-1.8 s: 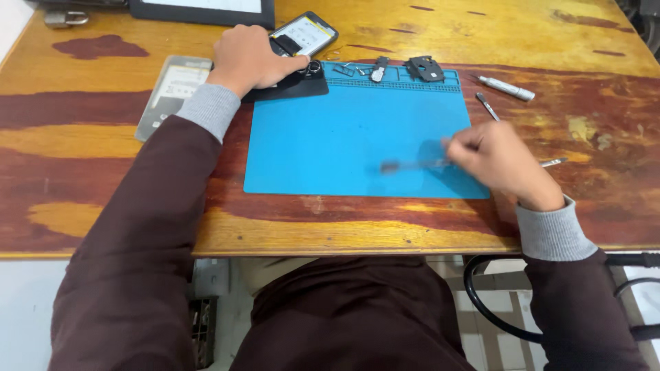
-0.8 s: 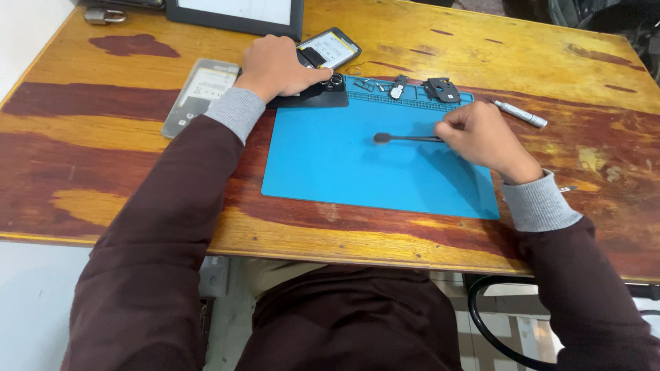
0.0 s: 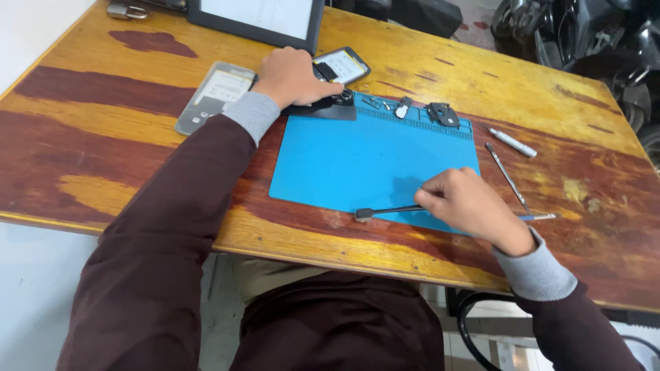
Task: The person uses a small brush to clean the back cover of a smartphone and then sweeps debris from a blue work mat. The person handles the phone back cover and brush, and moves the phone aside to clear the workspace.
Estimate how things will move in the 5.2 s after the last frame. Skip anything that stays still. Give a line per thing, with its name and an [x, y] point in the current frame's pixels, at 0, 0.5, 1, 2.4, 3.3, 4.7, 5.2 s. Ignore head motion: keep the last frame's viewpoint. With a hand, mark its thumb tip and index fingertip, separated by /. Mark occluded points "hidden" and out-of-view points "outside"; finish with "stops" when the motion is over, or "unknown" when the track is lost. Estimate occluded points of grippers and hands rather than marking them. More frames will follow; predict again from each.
small black brush: [394, 210] [379, 177] [391, 154] [382, 169] [378, 152] [354, 133] [350, 142]
opened smartphone with exposed battery: [335, 70] [333, 71] [336, 69] [338, 67] [338, 67] [329, 55] [328, 56]
black phone back cover: [324, 109] [324, 111] [324, 109] [322, 107] [323, 108] [322, 93] [321, 94]
left hand: [340, 91]/[303, 74] [337, 92]/[301, 75] [339, 89]/[303, 71] [340, 90]/[301, 77] [338, 90]/[302, 77] [334, 79]/[298, 66] [333, 80]/[296, 65]
right hand: [424, 191]/[431, 197] [406, 169]/[415, 177] [417, 148]/[426, 155] [407, 152]/[421, 162] [390, 157]/[376, 147] [376, 148]/[352, 132] [374, 156]/[348, 140]

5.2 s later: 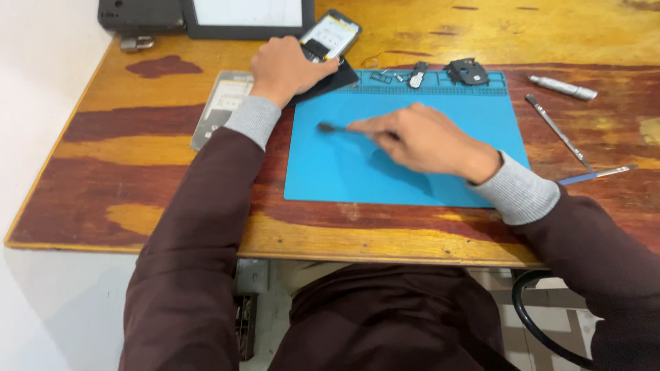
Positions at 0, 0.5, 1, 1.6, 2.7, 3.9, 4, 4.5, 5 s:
small black brush: [356, 130] [366, 125] [382, 122] [372, 126] [378, 161] [413, 95] [407, 100] [400, 115] [402, 115]
right hand: [385, 140]/[354, 129] [385, 133]/[360, 122] [399, 127]/[376, 118] [392, 137]/[371, 129] [408, 172]/[375, 163] [431, 111]/[412, 92] [429, 120]/[407, 100] [414, 127]/[392, 112] [416, 130]/[393, 117]

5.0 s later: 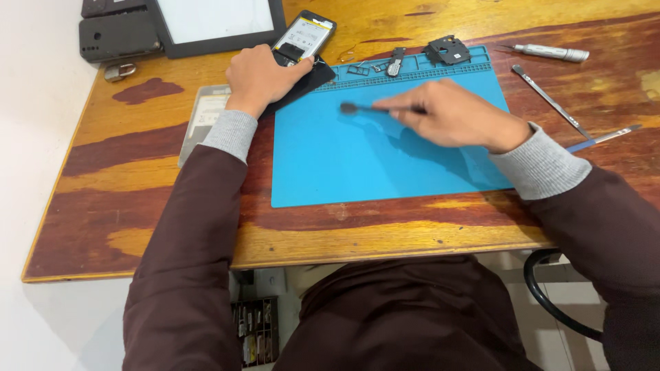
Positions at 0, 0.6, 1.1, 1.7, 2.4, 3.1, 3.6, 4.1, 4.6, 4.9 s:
small black brush: [379, 108] [391, 112] [406, 101] [431, 108] [435, 127] [479, 125] [502, 94] [521, 72] [515, 93] [513, 121]
right hand: [395, 122]/[370, 112] [403, 107]/[426, 124] [426, 85]/[449, 97] [453, 90]/[483, 104] [457, 121]/[472, 133] [504, 119]/[519, 129] [532, 89]/[529, 95] [549, 73]/[541, 84] [550, 87]/[544, 97] [557, 118]/[544, 117]

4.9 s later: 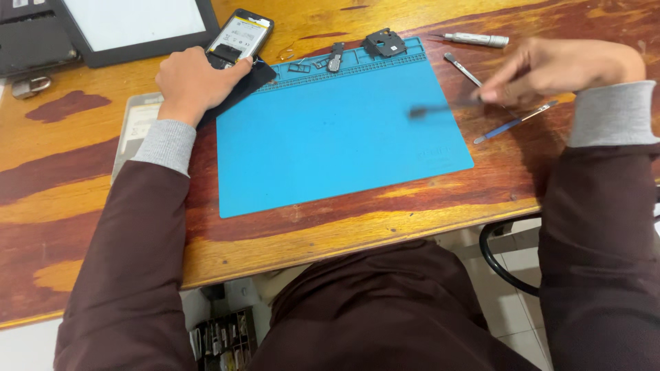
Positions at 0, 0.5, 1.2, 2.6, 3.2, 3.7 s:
small black brush: [452, 106] [455, 41] [405, 68] [424, 63] [443, 93] [455, 101]
right hand: [489, 100]/[479, 100] [490, 27]/[501, 46] [441, 46]/[453, 58] [451, 45]/[473, 59] [477, 71]/[484, 71] [488, 83]/[495, 84]

